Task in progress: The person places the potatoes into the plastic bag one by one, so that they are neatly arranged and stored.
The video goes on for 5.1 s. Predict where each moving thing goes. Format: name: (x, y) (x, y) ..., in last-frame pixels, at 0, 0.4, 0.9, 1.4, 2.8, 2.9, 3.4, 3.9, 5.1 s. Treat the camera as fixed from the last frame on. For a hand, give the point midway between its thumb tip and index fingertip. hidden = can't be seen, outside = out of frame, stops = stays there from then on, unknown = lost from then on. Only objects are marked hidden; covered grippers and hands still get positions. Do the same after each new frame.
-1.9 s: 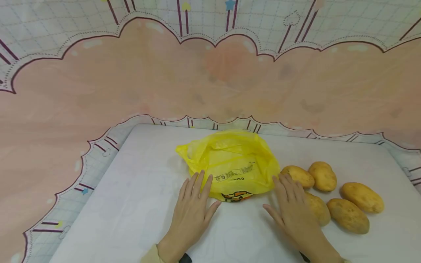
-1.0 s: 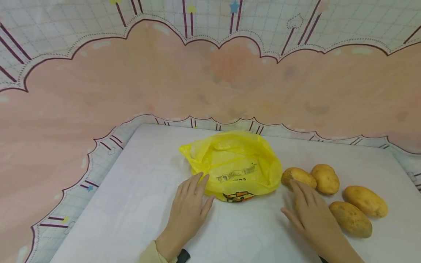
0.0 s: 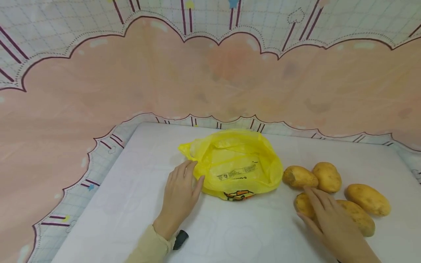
yellow-brown potato: (308, 207) (308, 207) (308, 207) (308, 207) (312, 203) (312, 203) (312, 200) (310, 193) (296, 176)
left hand: (195, 170) (191, 166) (188, 161) (187, 158) (189, 162) stops
right hand: (294, 199) (297, 202) (301, 202) (301, 202) (302, 203) (302, 203) (303, 201) (300, 195) (282, 179)

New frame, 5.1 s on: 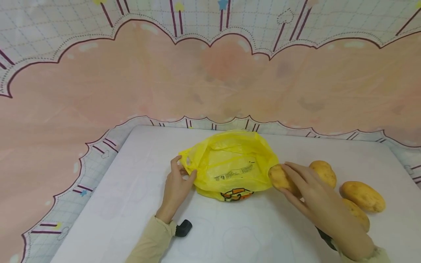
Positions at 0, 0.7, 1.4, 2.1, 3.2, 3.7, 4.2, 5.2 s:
yellow-brown potato: (282, 178) (267, 171) (250, 167) (234, 164) (219, 166) (217, 167) (215, 169) (214, 170)
right hand: (276, 179) (262, 171) (245, 167) (228, 164) (210, 164) (208, 165) (206, 167) (206, 169)

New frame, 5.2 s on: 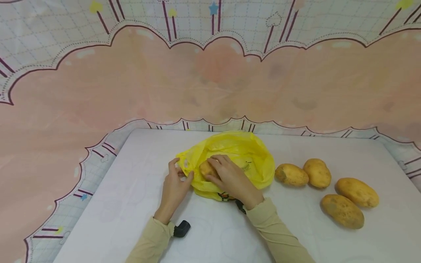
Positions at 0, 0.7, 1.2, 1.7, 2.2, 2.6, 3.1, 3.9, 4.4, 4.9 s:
right hand: (202, 169) (213, 168) (223, 166) (237, 163) (250, 162) (261, 164) (272, 168) (282, 166) (281, 170) (282, 173)

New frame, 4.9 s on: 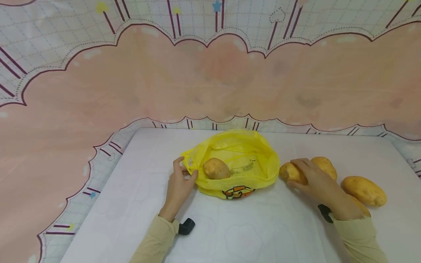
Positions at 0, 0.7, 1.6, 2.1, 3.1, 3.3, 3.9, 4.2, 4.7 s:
yellow potato with a dark end: (295, 172) (297, 171) (293, 158) (288, 155) (275, 150) (271, 150) (258, 148) (252, 146) (244, 146)
right hand: (284, 173) (285, 171) (283, 159) (279, 156) (266, 151) (262, 151) (251, 148) (245, 147) (237, 146)

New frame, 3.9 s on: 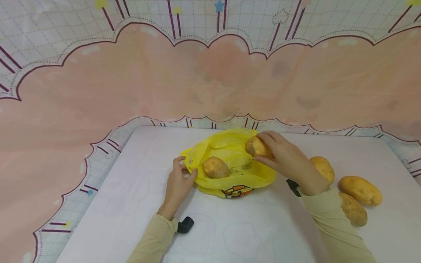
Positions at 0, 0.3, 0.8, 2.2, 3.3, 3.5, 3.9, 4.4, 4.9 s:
yellow potato with a dark end: (259, 148) (253, 145) (245, 145) (225, 145) (222, 147) stops
right hand: (251, 148) (245, 146) (237, 145) (217, 144) stops

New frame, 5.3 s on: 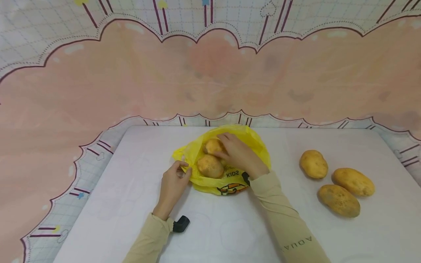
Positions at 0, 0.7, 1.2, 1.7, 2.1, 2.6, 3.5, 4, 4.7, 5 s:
right hand: (211, 145) (224, 145) (233, 147) (244, 146) (250, 145) (258, 143) (277, 143) (287, 144) (294, 148) (296, 151)

